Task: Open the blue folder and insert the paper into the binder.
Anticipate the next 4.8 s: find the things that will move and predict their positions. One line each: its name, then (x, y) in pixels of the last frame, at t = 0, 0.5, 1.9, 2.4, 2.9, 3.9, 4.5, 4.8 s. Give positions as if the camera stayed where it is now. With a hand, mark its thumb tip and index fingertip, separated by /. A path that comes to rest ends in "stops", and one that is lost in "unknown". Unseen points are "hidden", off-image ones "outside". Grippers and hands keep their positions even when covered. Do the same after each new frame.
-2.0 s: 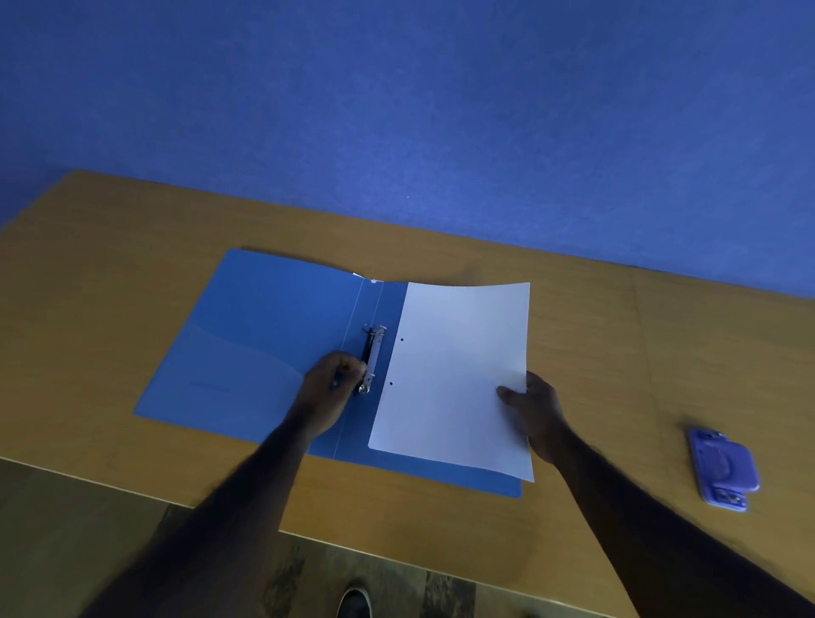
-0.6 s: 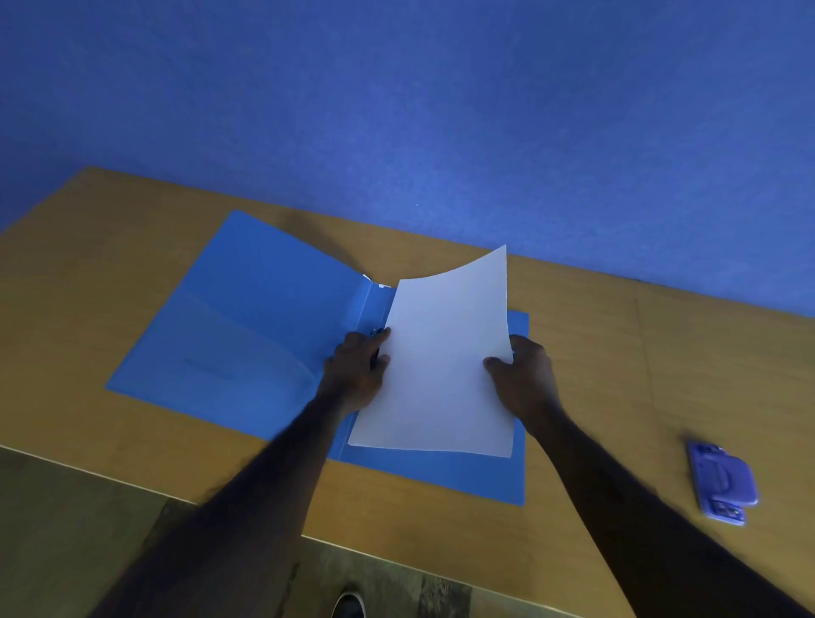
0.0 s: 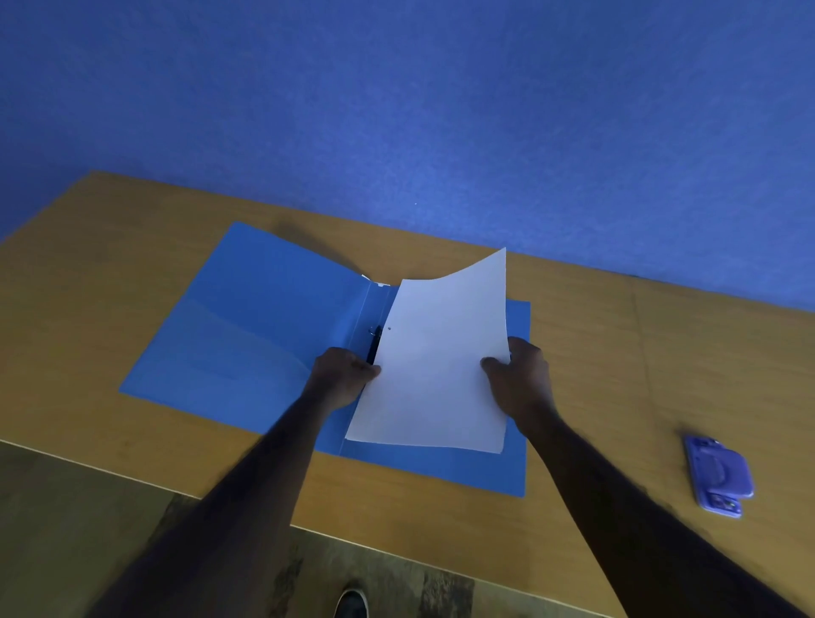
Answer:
left hand: (379, 365)/(365, 385) (382, 364)/(388, 328) (381, 329)/(383, 332) (380, 333)/(381, 347) (372, 363)/(367, 366) (379, 375)/(373, 379) (387, 376)/(363, 384) (387, 377)/(366, 386)
right hand: (495, 364)/(487, 354) (490, 350)/(482, 347) (486, 355)/(481, 353) (479, 345)/(473, 343) (493, 368)/(486, 359) (484, 384)/(517, 367) (388, 407)/(406, 357) (388, 408)/(405, 357)

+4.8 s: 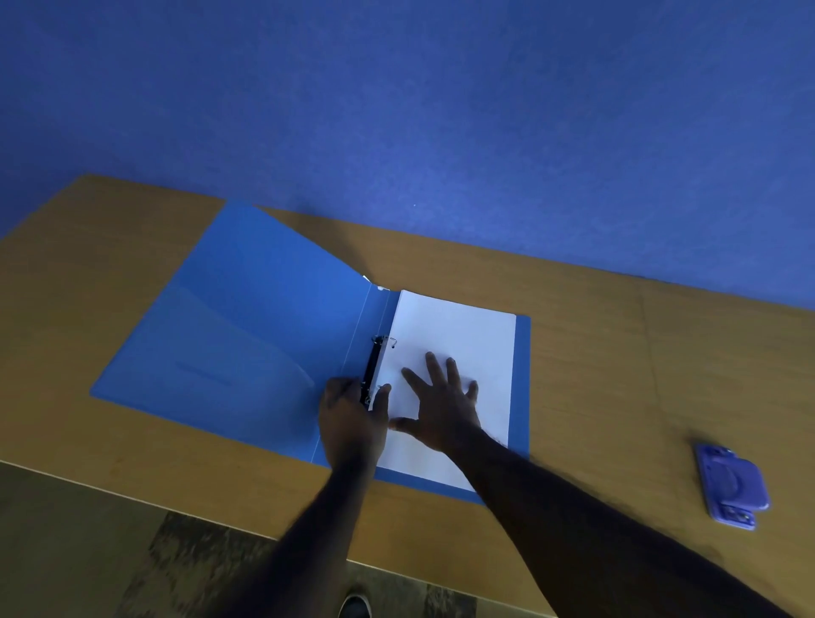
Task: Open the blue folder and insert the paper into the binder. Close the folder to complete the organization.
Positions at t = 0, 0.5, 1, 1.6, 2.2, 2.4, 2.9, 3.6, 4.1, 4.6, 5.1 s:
left hand: (386, 386)/(365, 396) (380, 388)/(371, 396) (373, 367)/(368, 371) (395, 359)/(382, 357) (395, 369)/(385, 358) (394, 369)/(386, 359) (480, 477)/(468, 422) (473, 467)/(463, 419) (491, 501)/(470, 425) (484, 493)/(468, 431) (471, 479)/(471, 458)
right hand: (389, 418)/(405, 364) (387, 420)/(404, 364) (391, 422)/(405, 365) (390, 421)/(404, 364) (390, 421)/(405, 365) (399, 424)/(416, 374) (475, 444)/(509, 397) (486, 445)/(512, 422) (496, 433)/(500, 438) (496, 437)/(511, 431) (502, 438)/(501, 452)

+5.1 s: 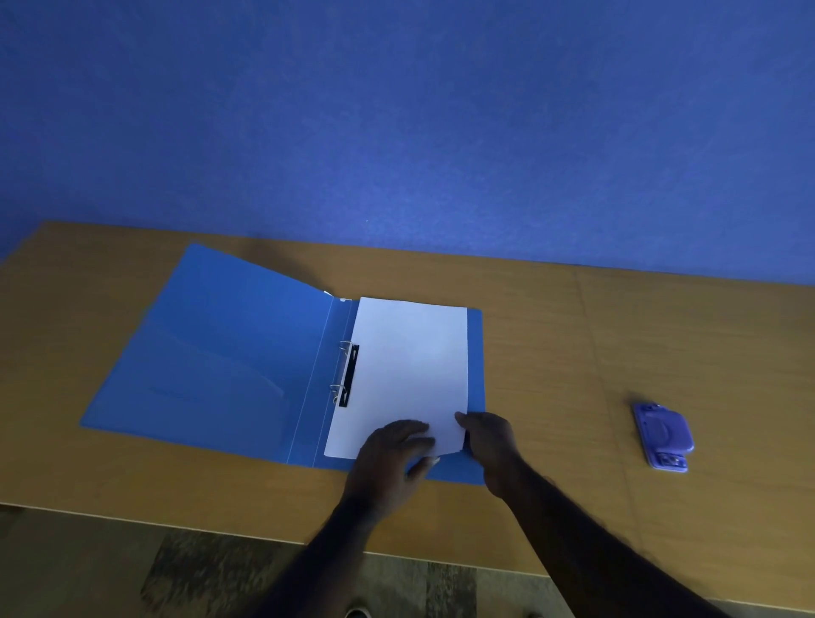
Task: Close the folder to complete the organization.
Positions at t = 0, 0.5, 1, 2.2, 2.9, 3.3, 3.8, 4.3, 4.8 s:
white punched paper sheets: (406, 376) (406, 377) (380, 372) (365, 364) (357, 373) (358, 373) (364, 368) (366, 364) (357, 358)
left hand: (434, 458)/(433, 439) (427, 430)/(414, 452) (291, 401)/(297, 428) (341, 414)/(335, 439) (259, 419)/(271, 451) (328, 410)/(313, 397) (425, 454)/(413, 409) (422, 438)/(402, 449) (353, 403)/(361, 410)
right hand: (459, 418)/(458, 429) (470, 391)/(451, 416) (441, 437)/(458, 432) (359, 387)/(375, 418) (427, 440)/(468, 436) (428, 440)/(466, 427) (433, 402)/(434, 429) (469, 386)/(463, 421) (464, 384)/(448, 408)

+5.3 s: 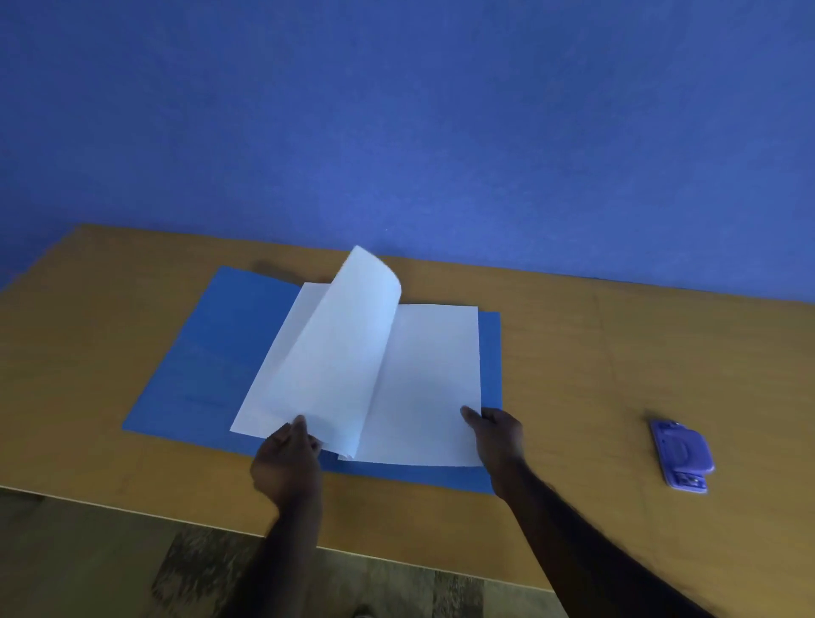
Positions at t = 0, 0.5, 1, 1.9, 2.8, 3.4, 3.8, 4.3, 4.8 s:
blue ring binder folder: (321, 380) (321, 380) (321, 380) (321, 380) (321, 380) (321, 372) (354, 381) (425, 391) (426, 393)
white punched paper sheets: (379, 373) (374, 375) (357, 366) (323, 363) (420, 387) (419, 391) (419, 391) hidden hidden
left hand: (299, 416)/(314, 440) (313, 416)/(276, 419) (372, 416)/(365, 447) (290, 419)/(223, 427) (405, 445)/(380, 425) (223, 430)/(220, 423) (304, 441)/(310, 437) (398, 470)/(389, 443) (423, 467)/(424, 448)
right hand: (464, 406)/(472, 428) (448, 408)/(447, 393) (442, 395)/(426, 390) (430, 456)/(445, 411) (470, 420)/(486, 407) (469, 439)/(499, 411) (472, 441)/(499, 411) (525, 408)/(507, 405) (484, 467)/(487, 434)

